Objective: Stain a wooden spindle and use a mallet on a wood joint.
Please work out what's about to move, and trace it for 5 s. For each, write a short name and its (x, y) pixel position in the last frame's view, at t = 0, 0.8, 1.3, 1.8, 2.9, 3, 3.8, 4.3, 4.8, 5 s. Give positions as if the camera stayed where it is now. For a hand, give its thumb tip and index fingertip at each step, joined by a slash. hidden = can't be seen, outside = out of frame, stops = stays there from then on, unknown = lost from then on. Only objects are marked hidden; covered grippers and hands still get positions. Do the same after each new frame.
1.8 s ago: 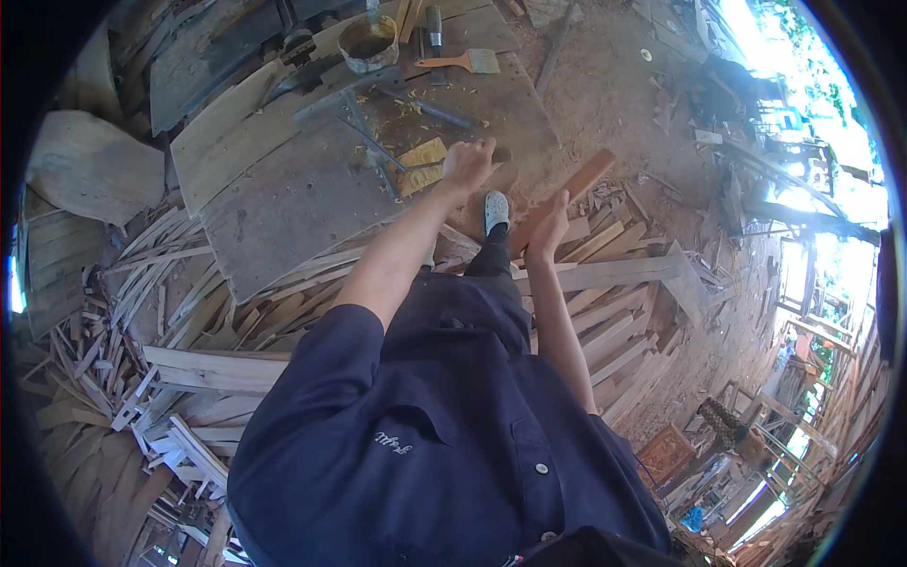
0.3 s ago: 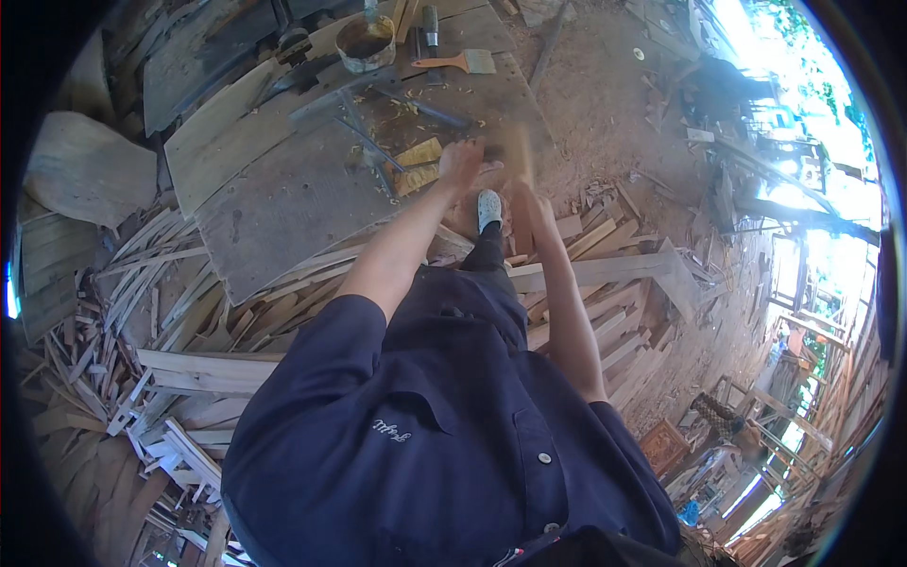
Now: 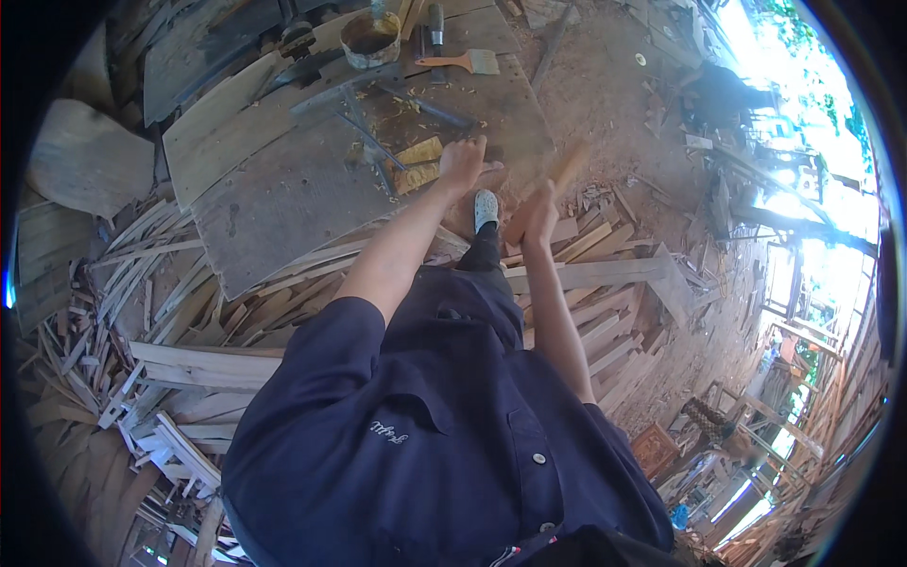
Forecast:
wooden bar mallet: (547, 196) (534, 203) (491, 217) (483, 217) (554, 200) (511, 195) (550, 191) (549, 201) (505, 218) (507, 203)
left hand: (503, 167)/(478, 148) (507, 164)/(498, 155) (494, 159)/(483, 156) (498, 154)/(488, 150) (490, 150)/(485, 143) (481, 150)/(476, 145) (477, 156)/(475, 146) (482, 162)/(479, 150) (492, 171)/(485, 164) (495, 172)/(486, 167)
right hand: (536, 179)/(519, 195) (534, 203)/(525, 214) (492, 213)/(493, 220) (480, 219)/(482, 228) (550, 203)/(531, 198) (518, 193)/(507, 197) (554, 180)/(540, 183) (550, 188)/(535, 198) (505, 211)/(498, 222) (494, 202)/(497, 204)

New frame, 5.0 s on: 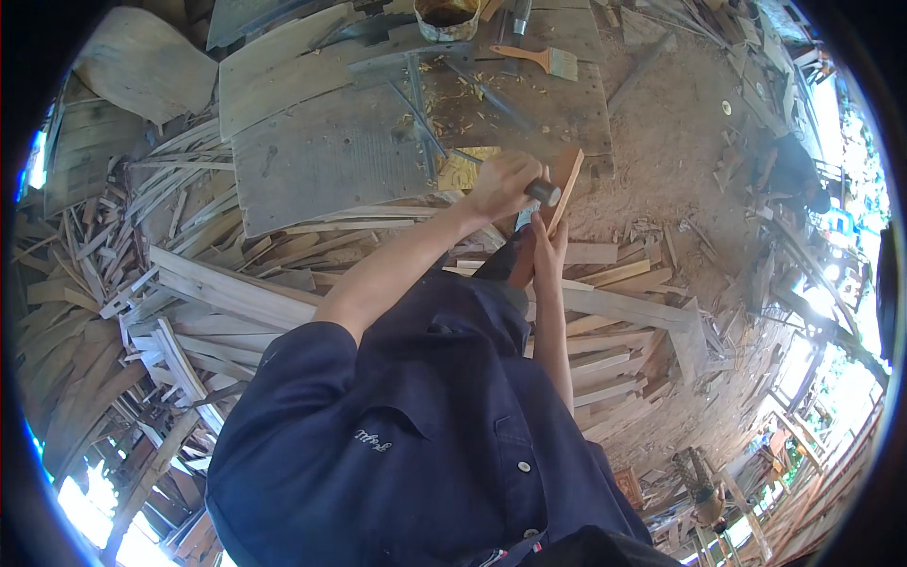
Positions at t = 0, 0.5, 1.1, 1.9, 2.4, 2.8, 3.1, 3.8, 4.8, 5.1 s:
wooden bar mallet: (550, 220) (555, 174) (595, 131) (577, 138) (519, 101) (593, 118) (585, 106) (581, 104) (614, 99) (574, 121)
dark-handled chisel: (513, 177) (457, 184) (488, 184) (495, 187) (493, 185) (489, 111) (508, 108) (521, 84) (503, 86) (491, 95)
yellow wooden block: (463, 167) (476, 161) (498, 157) (495, 157) (504, 155) (488, 83) (452, 83) stops
left hand: (545, 186)/(537, 179) (473, 185)/(482, 150) (520, 181)/(497, 163) (517, 171)/(484, 162) (523, 169)/(485, 164) (523, 93)/(478, 94) (516, 70)/(494, 66) (545, 83)/(538, 70) (528, 80)/(524, 70) (519, 87)/(518, 77)
right hand: (537, 214)/(540, 217) (544, 172)/(548, 178) (589, 147)/(592, 143) (565, 144)/(568, 144) (517, 124)/(535, 91) (589, 140)/(607, 118) (589, 125)/(599, 94) (537, 110)/(539, 88) (627, 89)/(613, 93) (586, 109)/(577, 115)

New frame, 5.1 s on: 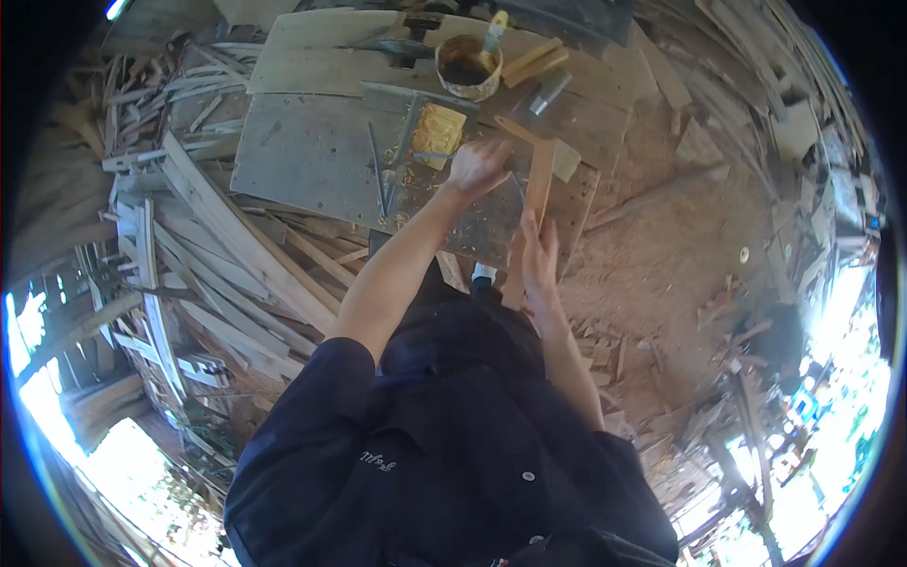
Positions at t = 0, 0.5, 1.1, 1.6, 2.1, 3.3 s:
wooden bar mallet: (531, 220) (561, 217) (526, 203) (544, 195) (566, 202) (546, 234)
left hand: (505, 162)/(505, 152) (500, 154)/(501, 147) (508, 151)/(500, 144) (501, 151)/(493, 135) (507, 147)/(495, 133) (510, 165)/(501, 166)
right hand: (547, 214)/(541, 215) (545, 199)/(535, 207) (526, 188)/(523, 204) (544, 179)/(538, 190) (555, 177)/(539, 188) (548, 216)/(539, 227)

